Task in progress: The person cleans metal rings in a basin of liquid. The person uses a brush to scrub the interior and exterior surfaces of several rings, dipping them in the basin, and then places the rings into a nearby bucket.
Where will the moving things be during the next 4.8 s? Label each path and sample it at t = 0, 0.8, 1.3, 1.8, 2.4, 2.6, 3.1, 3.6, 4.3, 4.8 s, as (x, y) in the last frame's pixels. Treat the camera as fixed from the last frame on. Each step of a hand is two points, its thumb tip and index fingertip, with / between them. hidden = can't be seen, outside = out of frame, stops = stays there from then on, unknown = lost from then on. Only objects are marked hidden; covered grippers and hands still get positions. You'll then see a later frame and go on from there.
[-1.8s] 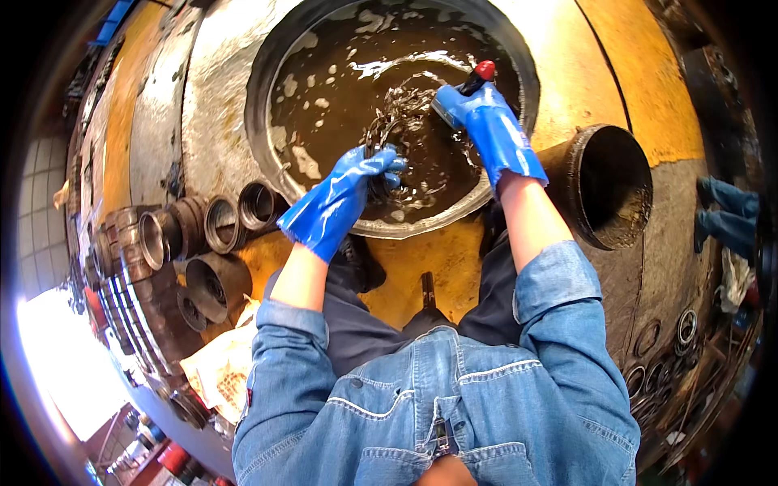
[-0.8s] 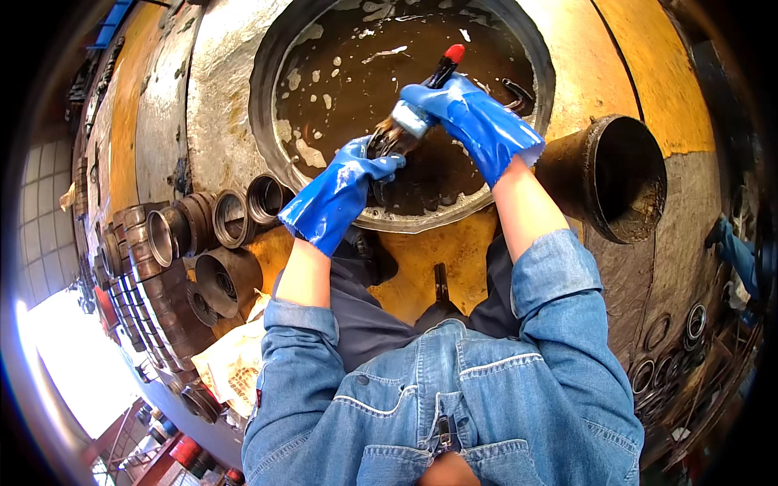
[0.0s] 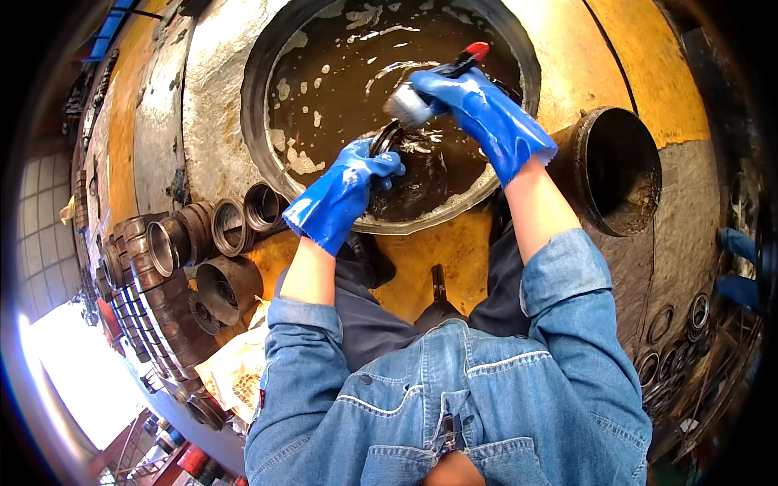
brush with red-tipped black handle: (440, 81) (428, 99) (474, 81) (393, 105) (404, 99) (441, 96) (474, 75) (405, 104) (438, 97) (450, 78)
bunch of metal rings: (389, 143) (385, 148) (396, 121) (369, 155) (376, 149) (392, 137) (395, 116) (369, 152) (380, 157) (380, 141)
left hand: (403, 157)/(405, 150) (392, 160)/(395, 152) (402, 150)/(404, 142) (381, 163)/(383, 149) (385, 153)/(388, 144) (394, 150)/(398, 149) (407, 142)/(407, 133) (375, 159)/(379, 145) (392, 155)/(393, 154) (388, 143)/(392, 134)
right hand: (428, 82)/(424, 95) (419, 102)/(428, 110) (459, 71)/(464, 85) (380, 109)/(387, 121) (393, 101)/(399, 112) (421, 96)/(434, 103) (454, 77)/(466, 89) (394, 102)/(407, 113) (423, 98)/(439, 103) (439, 77)/(440, 86)

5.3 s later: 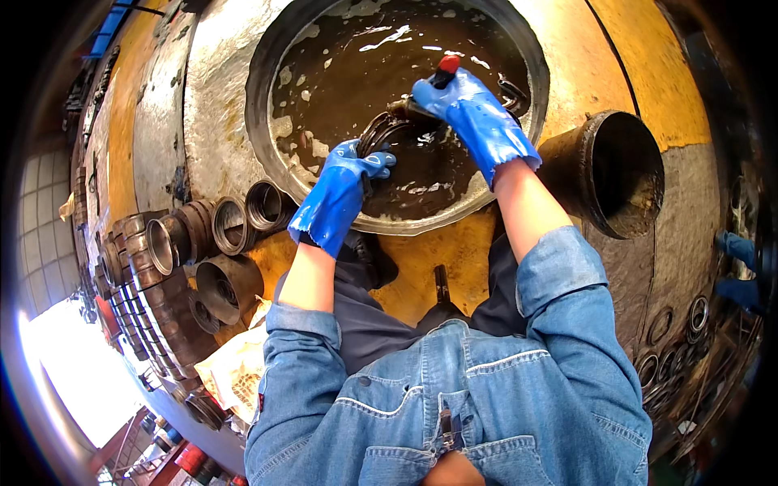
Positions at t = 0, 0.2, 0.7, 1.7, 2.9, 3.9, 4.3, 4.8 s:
brush with red-tipped black handle: (432, 91) (392, 113) (463, 82) (418, 97) (457, 39) stops
bunch of metal rings: (384, 139) (373, 160) (395, 138) (379, 149) (341, 128) (384, 101) (402, 88) (394, 89)
left hand: (383, 153)/(389, 143) (381, 157)/(389, 146) (402, 139)/(408, 139) (388, 159)/(391, 156) (302, 112)/(326, 99) (354, 115)/(358, 112) (361, 110)/(371, 104) (350, 115)/(357, 102)
right hand: (413, 91)/(423, 98) (383, 112)/(395, 115) (448, 75)/(461, 90) (394, 97)/(401, 113) (395, 106)/(384, 116) (431, 60)/(423, 62) (449, 41)/(439, 45) (445, 38)/(434, 44)

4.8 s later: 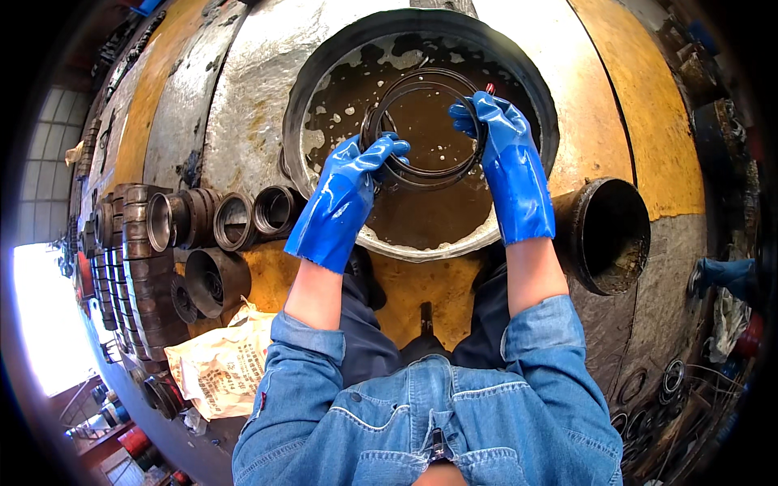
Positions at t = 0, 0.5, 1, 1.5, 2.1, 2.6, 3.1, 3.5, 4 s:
bunch of metal rings: (424, 129) (397, 149) (372, 136) (383, 132) (379, 123) (337, 115) (408, 116) (407, 130) (410, 129)
left hand: (383, 142)/(390, 133) (364, 139)/(373, 130) (309, 126)/(335, 112) (327, 128)/(349, 114) (341, 122)/(342, 109) (294, 121)/(307, 99) (345, 126)/(370, 117) (376, 137)/(379, 129) (366, 137)/(385, 123)
right hand: (477, 93)/(466, 96) (501, 84)/(486, 85) (470, 100)/(457, 101) (430, 124)/(421, 126) (443, 114)/(441, 117) (475, 98)/(473, 98) (469, 110)/(462, 105) (448, 115)/(451, 124) (468, 111)/(461, 118)

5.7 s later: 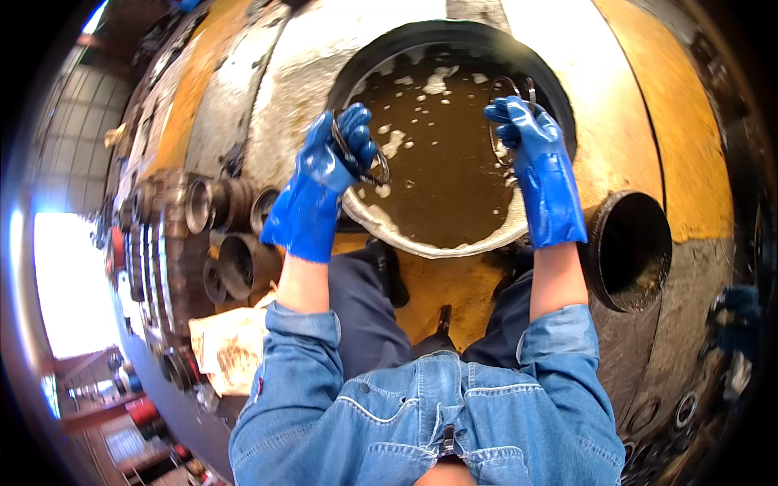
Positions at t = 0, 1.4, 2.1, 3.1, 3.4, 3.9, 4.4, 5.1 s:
bunch of metal rings: (361, 152) (234, 257) hidden hidden hidden hidden hidden hidden
flat steel ring: (511, 119) hidden (463, 140) (300, 228) (314, 218) (308, 218) (312, 214) (308, 210)
thin wire ring: (530, 102) hidden hidden (439, 184) (446, 186) (448, 189) (443, 192) (446, 198)
left hand: (316, 119)/(348, 107) (227, 240)/(226, 235) (420, 142)/(439, 151) (287, 243)/(296, 237) (305, 236)/(313, 230) (301, 223)/(311, 233) (301, 224)/(310, 234) (302, 215)/(304, 222)
right hand: (509, 103)/(499, 102) (462, 134)/(461, 135) (510, 111)/(487, 111) (443, 169)/(448, 169) (453, 175)/(457, 175) (460, 189)/(461, 184) (454, 198)/(453, 191) (450, 209)/(454, 201)

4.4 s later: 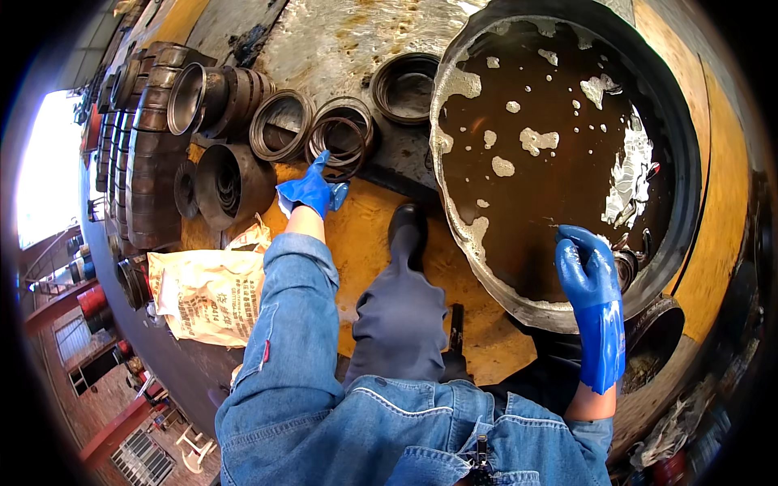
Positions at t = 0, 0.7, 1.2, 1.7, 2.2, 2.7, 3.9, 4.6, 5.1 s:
thin wire ring: (553, 228) (552, 236) (552, 235) (551, 241) hidden hidden (496, 213) (474, 209) (555, 219)
dark greasy metal ring: hidden hidden hidden hidden hidden hidden hidden (645, 310) (677, 339)
left hand: (319, 155)/(326, 169) (328, 147)/(324, 154) (325, 151)/(334, 151) (311, 150)/(317, 151) (285, 118)/(296, 119) (526, 232)/(522, 218) (506, 272)/(501, 247) (519, 265)/(514, 240) (575, 249)/(568, 221)
right hand: (565, 246)/(564, 232) (555, 256)/(556, 243) (555, 260)/(558, 243) (562, 265)/(559, 254) (573, 241)/(560, 223) (666, 253)/(639, 233) (585, 329)/(584, 324) (640, 323)/(641, 316) (685, 344)/(685, 331)

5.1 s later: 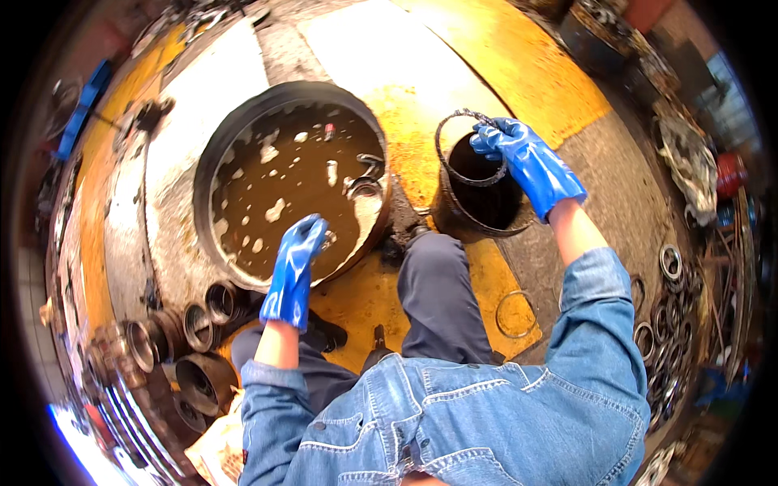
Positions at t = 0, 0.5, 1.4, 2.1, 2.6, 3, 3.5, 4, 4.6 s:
thin wire ring: (270, 235) (292, 192) hidden hidden hidden hidden hidden hidden hidden
dark greasy metal ring: (472, 148) (308, 208) (315, 257) (316, 251) (313, 245) (314, 244) (315, 236) (268, 229) (268, 235)
bunch of dark greasy rings: hidden hidden hidden hidden (494, 181) (501, 200) (516, 173) (359, 158) (297, 255)
left hand: (324, 226)/(321, 218) (291, 211)/(302, 204) (315, 270)/(314, 263) (317, 263)/(315, 260) (318, 252)/(315, 249) (319, 251)/(315, 251) (320, 243)/(317, 245) (266, 227)/(277, 220) (258, 233)/(287, 224)
right hand: (477, 139)/(473, 136) (428, 142)/(430, 142) (494, 236)/(499, 235) (493, 218)/(494, 216) (506, 177)/(508, 181) (501, 190)/(507, 195) (520, 159)/(519, 162) (371, 137)/(364, 138) (277, 255)/(293, 256)

